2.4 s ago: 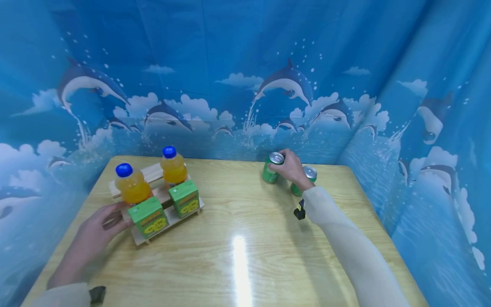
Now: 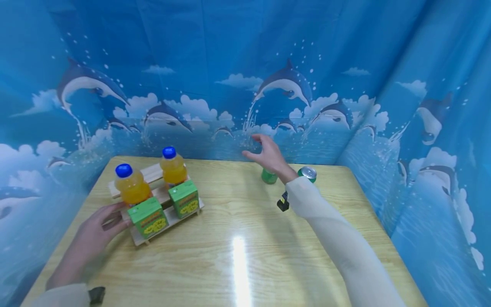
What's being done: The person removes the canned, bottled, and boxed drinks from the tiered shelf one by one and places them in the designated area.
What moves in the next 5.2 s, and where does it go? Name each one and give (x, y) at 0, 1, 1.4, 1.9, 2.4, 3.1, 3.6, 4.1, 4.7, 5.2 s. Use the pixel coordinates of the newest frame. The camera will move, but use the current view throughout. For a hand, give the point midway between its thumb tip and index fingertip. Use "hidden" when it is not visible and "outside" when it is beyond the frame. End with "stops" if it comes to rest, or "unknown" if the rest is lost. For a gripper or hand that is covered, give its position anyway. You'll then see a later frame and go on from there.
right hand: (246, 144) (229, 144) (221, 145) (215, 145) (206, 147) (195, 149) (185, 153) (179, 156) (174, 158) (171, 161)

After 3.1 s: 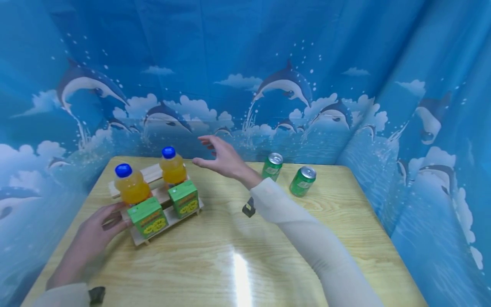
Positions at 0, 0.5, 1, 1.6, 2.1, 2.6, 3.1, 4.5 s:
orange drink bottle with blue cap: (173, 169) (173, 169) (173, 169) (173, 169) (173, 169) (174, 169) (173, 168) (184, 160)
right hand: (195, 150) (185, 153) (179, 156) (174, 158) (171, 161) (170, 164) (171, 165) (182, 156)

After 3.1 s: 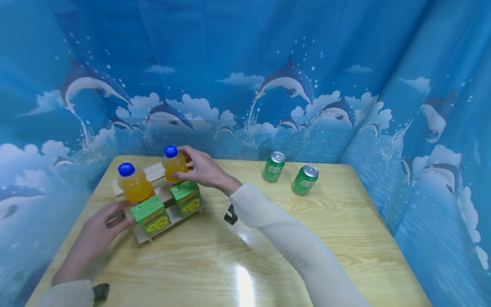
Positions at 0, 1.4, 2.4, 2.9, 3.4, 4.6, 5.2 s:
orange drink bottle with blue cap: (175, 167) (186, 159) (210, 153) (223, 152) (233, 154) (257, 162) (267, 167)
right hand: (173, 163) (184, 155) (209, 146) (221, 146) (233, 147) (256, 154) (268, 161)

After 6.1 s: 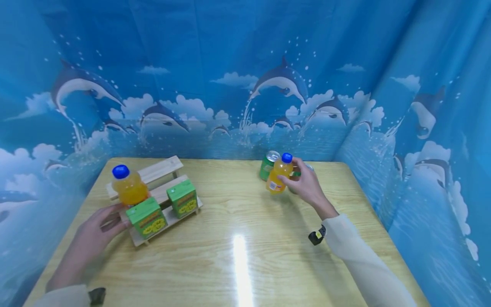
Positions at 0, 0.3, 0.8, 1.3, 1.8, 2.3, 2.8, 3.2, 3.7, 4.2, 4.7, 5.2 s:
orange drink bottle with blue cap: (280, 174) (286, 177) (295, 183) (308, 188) (319, 191) (327, 191) stops
right hand: (282, 168) (288, 171) (297, 176) (311, 181) (323, 183) (331, 183) (335, 182) (335, 181) (334, 183) (335, 180) (338, 172) (329, 162)

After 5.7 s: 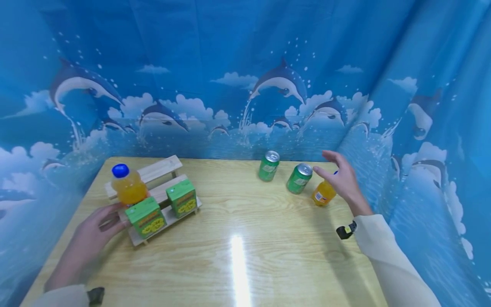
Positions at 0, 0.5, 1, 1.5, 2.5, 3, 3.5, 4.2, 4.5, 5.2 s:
right hand: (319, 158) (313, 156) (298, 154) (286, 155) (268, 158) (260, 159) (252, 160) (239, 161) (232, 162) (218, 163)

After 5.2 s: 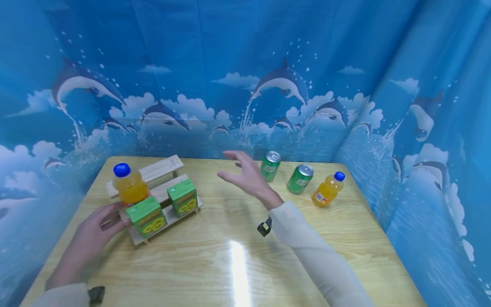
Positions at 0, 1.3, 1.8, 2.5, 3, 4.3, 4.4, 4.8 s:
right hand: (219, 163) (191, 165) (178, 168) (161, 171) (148, 173) (124, 179) stops

